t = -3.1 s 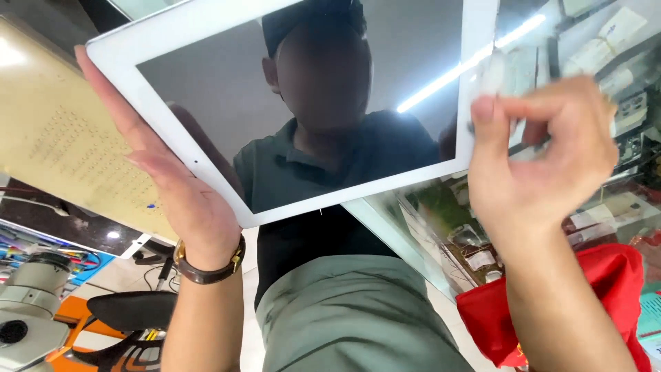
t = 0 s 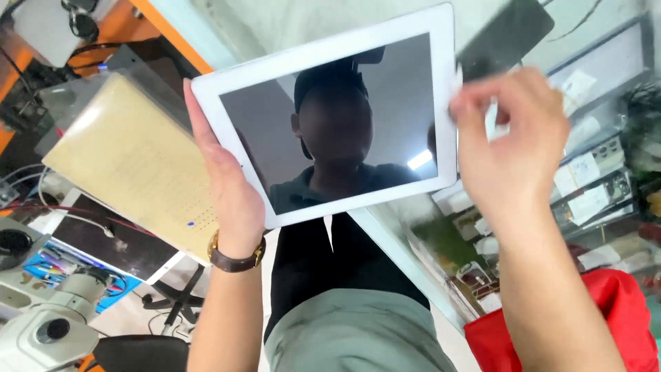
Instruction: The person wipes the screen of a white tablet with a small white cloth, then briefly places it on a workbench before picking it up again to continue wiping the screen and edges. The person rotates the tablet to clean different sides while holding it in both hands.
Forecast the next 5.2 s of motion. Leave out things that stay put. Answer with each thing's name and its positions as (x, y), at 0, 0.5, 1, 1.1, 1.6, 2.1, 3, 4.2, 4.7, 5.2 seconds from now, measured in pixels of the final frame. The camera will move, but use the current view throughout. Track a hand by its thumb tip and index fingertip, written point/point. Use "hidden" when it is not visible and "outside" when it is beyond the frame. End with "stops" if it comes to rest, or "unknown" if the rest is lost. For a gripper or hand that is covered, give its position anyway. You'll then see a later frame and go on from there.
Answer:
white tablet: (336, 120) (331, 124) (334, 125) (331, 121) (321, 124) (319, 124) (383, 169) (382, 244) (393, 246) (391, 238)
small white cloth: (458, 85) (460, 102) (462, 117) (463, 119) (464, 168) hidden hidden (493, 191) (496, 205) (494, 202)
left hand: (210, 151)/(180, 93) (215, 151)/(185, 95) (207, 151)/(184, 99) (201, 152)/(186, 102) (199, 165)/(179, 143) (189, 160)/(172, 137) (235, 229)/(292, 200) (314, 230)/(342, 248) (338, 228)/(336, 219) (333, 224)/(344, 222)

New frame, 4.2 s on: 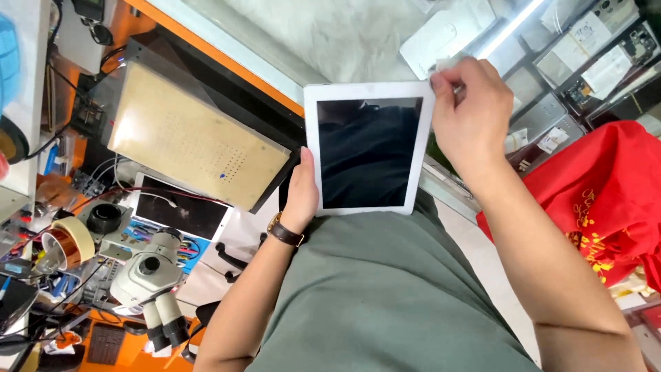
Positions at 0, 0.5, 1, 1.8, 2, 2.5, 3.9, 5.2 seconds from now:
white tablet: (367, 151) (376, 151) (377, 146) (384, 136) (383, 134) (390, 138) (388, 133) (348, 100)
small white cloth: (442, 70) (458, 87) (455, 85) (453, 103) (457, 78) (457, 102) (446, 182) (423, 126)
left hand: (304, 149)/(337, 164) (319, 140)/(327, 142) (318, 140)/(337, 144) (367, 165)/(313, 115) (368, 164)/(315, 117) (370, 169)/(319, 120) (354, 152)/(318, 107) (288, 135)/(303, 118)
right hand: (441, 75)/(445, 86) (457, 97)/(462, 100) (456, 92)/(462, 91) (454, 95)/(459, 97) (456, 88)/(463, 92) (458, 90)/(466, 92) (443, 186)/(451, 186) (422, 125)/(429, 133)

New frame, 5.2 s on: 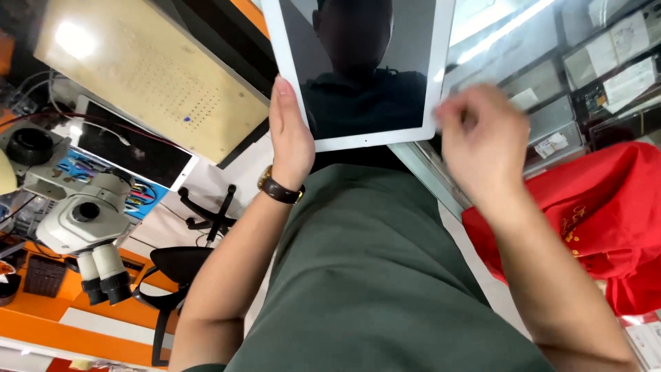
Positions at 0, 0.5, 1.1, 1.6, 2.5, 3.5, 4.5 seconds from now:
white tablet: (359, 54) (355, 57) (359, 54) (352, 49) (345, 31) (379, 51) (378, 45)
small white cloth: (442, 105) (446, 92) (447, 113) (454, 59) (438, 128) (520, 120) (514, 30)
left hand: (278, 84)/(299, 65) (277, 83)/(268, 73) (279, 77)/(272, 58) (278, 77)/(273, 58) (278, 78)/(266, 64) (327, 123)/(346, 138) (357, 126)/(268, 13)
right hand: (441, 104)/(447, 116) (439, 87)/(447, 97) (444, 91)/(459, 104) (451, 69)/(461, 81) (443, 106)/(452, 121) (540, 104)/(549, 106) (529, 13)/(535, 32)

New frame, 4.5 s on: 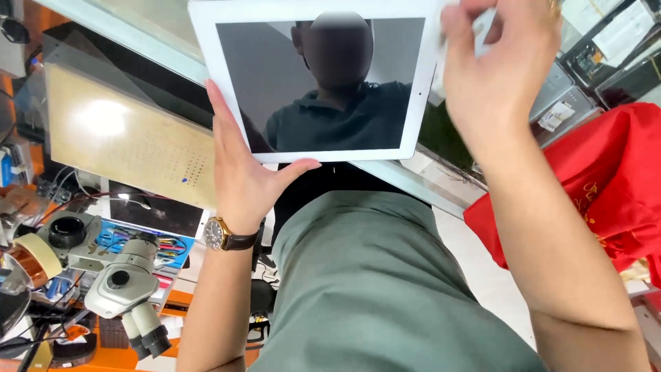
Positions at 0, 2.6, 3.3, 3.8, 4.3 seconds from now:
white tablet: (322, 85) (333, 75) (341, 85) (336, 82) (322, 66)
small white cloth: (443, 41) outside outside outside (447, 32)
left hand: (319, 164)/(209, 91) (320, 153)/(215, 95) (321, 159)/(220, 102) (321, 155)/(217, 96) (320, 144)/(209, 84)
right hand: (453, 22)/(463, 39) outside outside outside (455, 6)/(472, 28)

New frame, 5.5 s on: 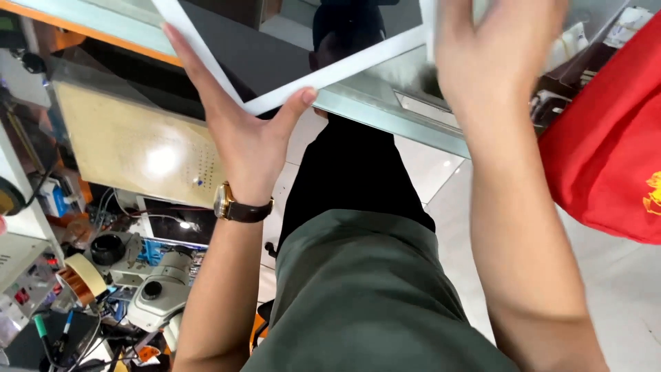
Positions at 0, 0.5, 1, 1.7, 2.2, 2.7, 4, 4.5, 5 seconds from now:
white tablet: (305, 26) (272, 6) outside outside outside outside outside outside outside
left hand: (309, 90)/(169, 34) (302, 82)/(155, 36) (316, 80)/(176, 21) (314, 83)/(186, 25) (311, 78)/(176, 24) (312, 78)/(169, 27) (312, 68)/(165, 22) (308, 62)/(161, 18) (308, 66)/(162, 24)

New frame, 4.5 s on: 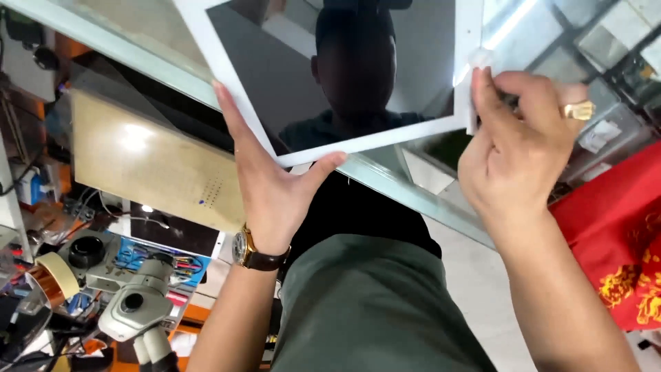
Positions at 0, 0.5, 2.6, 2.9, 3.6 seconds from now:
white tablet: (336, 60) (330, 65) (328, 60) (328, 62) (339, 83)
small white cloth: (478, 66) hidden outside (491, 38) (505, 144)

